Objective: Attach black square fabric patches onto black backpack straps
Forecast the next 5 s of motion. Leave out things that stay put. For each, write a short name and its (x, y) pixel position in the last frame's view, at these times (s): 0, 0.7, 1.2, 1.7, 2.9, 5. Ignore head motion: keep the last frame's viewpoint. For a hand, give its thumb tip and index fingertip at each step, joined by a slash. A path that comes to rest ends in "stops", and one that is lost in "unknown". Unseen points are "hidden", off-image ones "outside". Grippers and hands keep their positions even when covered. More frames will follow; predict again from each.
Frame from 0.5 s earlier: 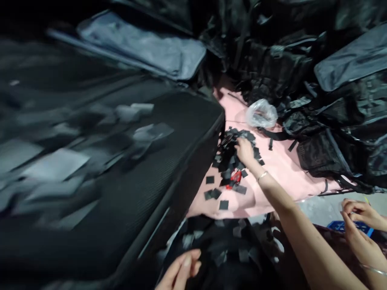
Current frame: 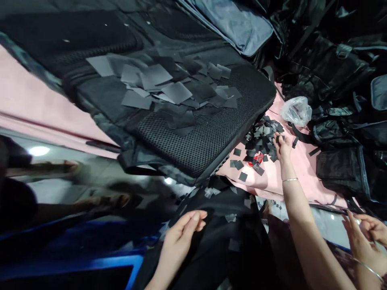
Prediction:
small bunch of black fabric patches: (265, 154) (261, 211) (267, 214) (267, 224) (274, 229) hidden
left hand: (200, 217)/(204, 217) (262, 211)/(258, 206) (270, 216)/(261, 215) (262, 208)/(254, 214) (271, 232)/(259, 231) (304, 65)/(296, 78)

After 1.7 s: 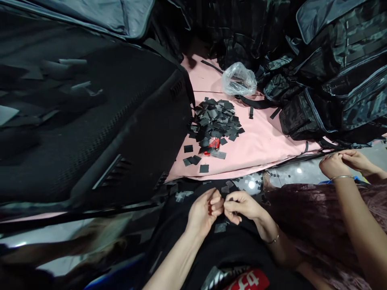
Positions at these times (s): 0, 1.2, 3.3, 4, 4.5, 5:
small bunch of black fabric patches: (223, 202) (237, 202) hidden hidden (255, 210) (256, 210)
left hand: (215, 191)/(210, 199) (230, 207)/(224, 211) outside/(143, 28) (294, 63)/(292, 66) (242, 219)/(242, 222) (241, 214)/(245, 207)
right hand: (226, 205)/(230, 211) (232, 200)/(226, 199) (230, 215)/(230, 219) unknown

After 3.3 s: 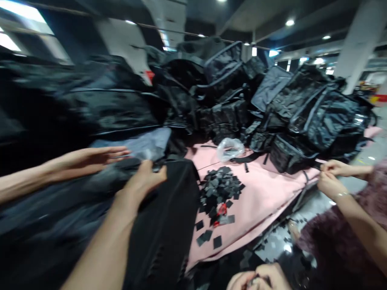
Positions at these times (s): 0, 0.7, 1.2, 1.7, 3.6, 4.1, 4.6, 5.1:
small bunch of black fabric patches: hidden hidden (273, 265) (274, 264) hidden hidden (269, 283) (272, 283)
left hand: (162, 158)/(171, 162) (250, 138)/(252, 137) (264, 281)/(267, 287) (260, 274)/(262, 264) (138, 187)/(144, 199) (165, 164)/(173, 180) outside outside/(260, 289)

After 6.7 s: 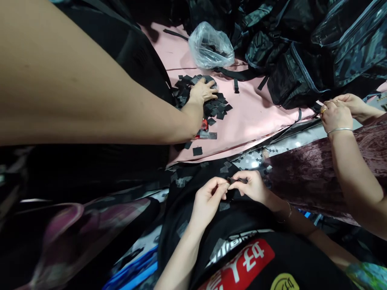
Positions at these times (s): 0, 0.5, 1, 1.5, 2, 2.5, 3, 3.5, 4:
small bunch of black fabric patches: (232, 182) (228, 183) (234, 181) (231, 182) (226, 195) (222, 193) (219, 192) (217, 194) (225, 190)
left hand: (227, 184)/(226, 190) (225, 186)/(225, 185) (229, 186)/(219, 199) (224, 187)/(216, 199) (223, 199)/(219, 208) (219, 197)/(219, 200) (216, 196)/(218, 197) (213, 199)/(215, 201) (217, 193)/(215, 193)
right hand: (227, 188)/(230, 187) (225, 190)/(223, 175) (227, 194)/(229, 188) (226, 189)/(224, 183) (225, 199)/(224, 198) (223, 194)/(220, 193) (223, 192)/(217, 191) (216, 194)/(216, 194) (219, 191)/(216, 189)

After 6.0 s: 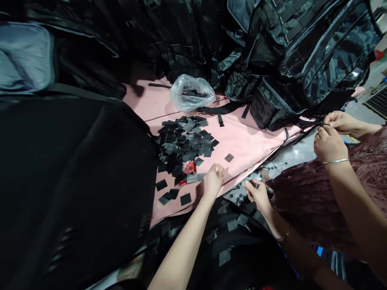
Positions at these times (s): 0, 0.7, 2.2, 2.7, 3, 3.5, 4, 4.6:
small bunch of black fabric patches: (252, 184) (234, 172) (238, 167) (236, 182) (232, 192) (231, 207) (228, 206) (227, 202)
black square fabric patch: hidden (223, 170) (226, 161) stops
left hand: (224, 170)/(222, 167) (200, 192)/(200, 195) (210, 194)/(208, 199) (211, 196)/(212, 196) (214, 200)/(216, 201) (227, 207)/(224, 208) (223, 204)/(222, 213) (224, 201)/(223, 204)
right hand: (246, 181)/(246, 187) (224, 168)/(227, 178) (228, 167)/(229, 167) (235, 175)/(229, 175) (228, 193)/(224, 192) (227, 212)/(220, 196) (233, 204)/(227, 197) (227, 203)/(232, 210)

